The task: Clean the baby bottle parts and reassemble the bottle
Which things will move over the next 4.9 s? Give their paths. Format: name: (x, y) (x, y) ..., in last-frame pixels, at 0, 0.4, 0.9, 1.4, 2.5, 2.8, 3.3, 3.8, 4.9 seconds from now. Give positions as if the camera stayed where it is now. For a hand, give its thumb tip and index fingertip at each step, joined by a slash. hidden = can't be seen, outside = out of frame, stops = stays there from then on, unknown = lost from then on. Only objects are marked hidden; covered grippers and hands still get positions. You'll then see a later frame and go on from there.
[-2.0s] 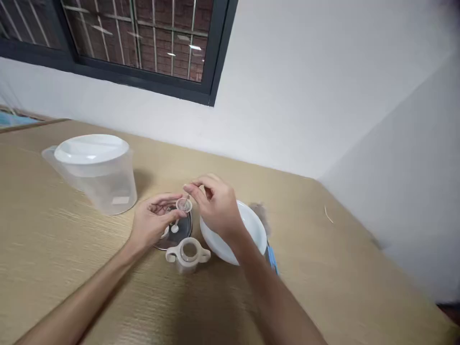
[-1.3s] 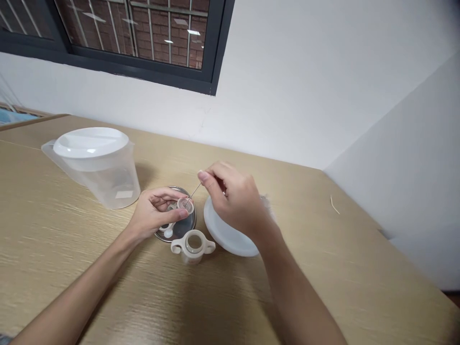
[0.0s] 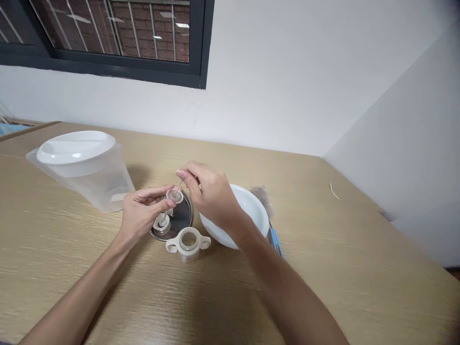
thin wire straw brush: (180, 185) (176, 187) (188, 182) (206, 171) (179, 185) (178, 186) (177, 187) (179, 188) (175, 191)
left hand: (177, 200)/(171, 187) (173, 198)/(169, 185) (177, 209)/(171, 194) (173, 210)/(170, 194) (180, 208)/(171, 190) (173, 203)/(166, 187) (178, 210)/(171, 195) (180, 207)/(172, 191) (178, 203)/(170, 189)
right hand: (181, 171)/(184, 185) (173, 179)/(176, 192) (196, 160)/(199, 177) (246, 130)/(241, 151) (182, 169)/(179, 182) (170, 185)/(174, 197) (182, 172)/(183, 186) (179, 174)/(180, 188) (174, 181)/(175, 191)

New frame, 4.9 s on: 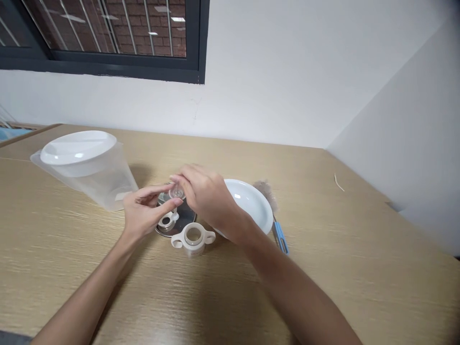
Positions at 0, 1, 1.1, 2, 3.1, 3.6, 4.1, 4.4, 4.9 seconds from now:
thin wire straw brush: (178, 187) (185, 179) (183, 179) (182, 180) (183, 183) hidden hidden hidden (178, 182)
left hand: (180, 200)/(172, 186) (180, 210)/(173, 194) (180, 210)/(173, 194) (184, 204)/(177, 184) (184, 200)/(179, 181) (177, 196)/(173, 180) (178, 200)/(172, 184) (176, 199)/(171, 186) (181, 208)/(174, 190)
right hand: (176, 177)/(178, 188) (193, 158)/(191, 174) (192, 159)/(191, 174) (189, 157)/(189, 173) (181, 165)/(180, 176) (174, 173)/(174, 184) (168, 180)/(169, 187) (167, 179)/(169, 188) (184, 158)/(185, 172)

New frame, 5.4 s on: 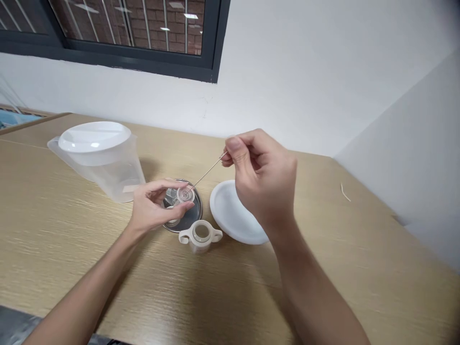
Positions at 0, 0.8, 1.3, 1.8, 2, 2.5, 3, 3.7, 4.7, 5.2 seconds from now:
thin wire straw brush: (208, 171) (224, 162) (200, 175) (191, 176) (189, 177) (245, 155) (223, 163) (193, 177) (201, 176) (201, 173)
left hand: (189, 207)/(187, 186) (194, 204)/(188, 181) (196, 201)/(189, 181) (188, 198)/(181, 181) (189, 203)/(184, 184) (189, 201)/(185, 184) (193, 204)/(188, 185) (194, 200)/(188, 182) (192, 206)/(189, 187) (190, 202)/(185, 184)
right hand: (232, 137)/(226, 155) (272, 121)/(257, 142) (212, 148)/(207, 163) (182, 173)/(181, 184) (198, 159)/(197, 173) (332, 94)/(303, 125) (265, 124)/(256, 143) (198, 162)/(195, 173) (222, 150)/(220, 164) (227, 146)/(224, 158)

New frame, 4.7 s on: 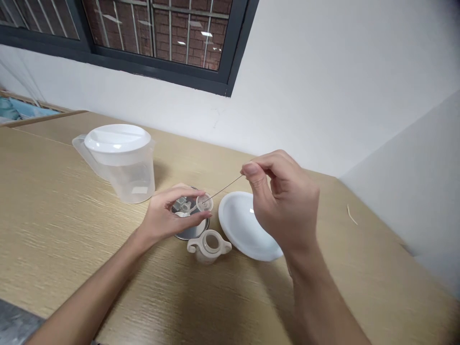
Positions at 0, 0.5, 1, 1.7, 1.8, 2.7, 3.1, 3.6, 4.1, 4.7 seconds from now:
clear bottle nipple with straw: (205, 203) (202, 201) (198, 200) (202, 202) (202, 202) (196, 195) (200, 205) stops
thin wire straw brush: (226, 187) (226, 185) (267, 174) (244, 178) (242, 180) (215, 189) (206, 192) (222, 188) (229, 187) (248, 183)
left hand: (207, 215)/(207, 195) (208, 211)/(205, 193) (203, 210)/(203, 192) (207, 214)/(205, 192) (206, 214)/(205, 192) (201, 205)/(196, 186) (205, 215)/(200, 200) (202, 217)/(202, 202) stops
right hand: (250, 164)/(246, 177) (256, 161)/(252, 173) (324, 138)/(317, 153) (300, 145)/(286, 163) (296, 146)/(282, 163) (202, 182)/(198, 192) (209, 178)/(206, 190) (237, 167)/(232, 180) (268, 158)/(256, 171) (302, 151)/(288, 167)

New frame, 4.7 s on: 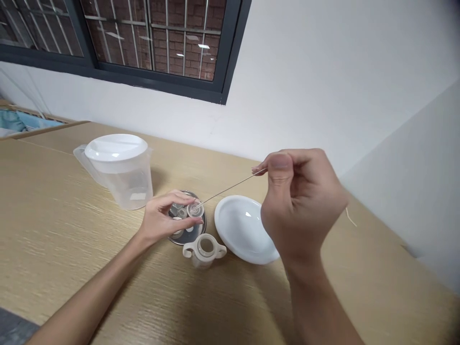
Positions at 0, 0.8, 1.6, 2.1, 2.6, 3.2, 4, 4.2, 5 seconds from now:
thin wire straw brush: (231, 187) (201, 196) (203, 195) (212, 190) (229, 186) (206, 193) (203, 194) (210, 193) (236, 189)
right hand: (276, 157)/(265, 171) (207, 179)/(203, 189) (216, 177)/(209, 188) (238, 167)/(230, 178) (280, 157)/(269, 169) (228, 173)/(220, 183) (215, 177)/(210, 187) (226, 173)/(220, 184) (290, 159)/(278, 169)

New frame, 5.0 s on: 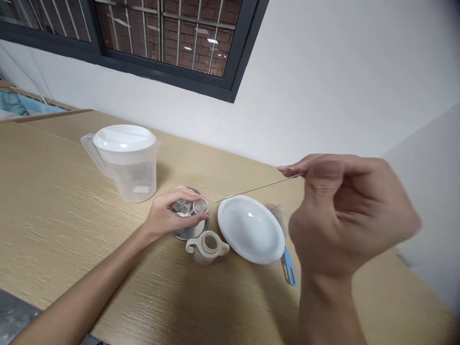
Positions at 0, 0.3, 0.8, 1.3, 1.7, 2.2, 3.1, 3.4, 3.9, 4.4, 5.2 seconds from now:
thin wire straw brush: (254, 189) (238, 190) (213, 193) (216, 191) (218, 190) (236, 190) (242, 188) (223, 190) (204, 193) (216, 191) (245, 185)
left hand: (205, 218)/(203, 202) (206, 220)/(204, 201) (205, 215)/(202, 195) (199, 210)/(195, 192) (203, 217)/(203, 200) (204, 218)/(205, 200) (209, 220)/(209, 202) (206, 215)/(203, 196) (203, 210)/(198, 191) (203, 215)/(202, 199) (202, 213)/(202, 199)
right hand: (317, 162)/(303, 171) (282, 165)/(273, 174) (223, 178)/(218, 188) (203, 188)/(199, 195) (230, 175)/(225, 185) (273, 166)/(262, 177) (284, 162)/(275, 174) (245, 170)/(237, 181) (209, 184)/(203, 192) (226, 177)/(221, 187) (295, 161)/(283, 173)

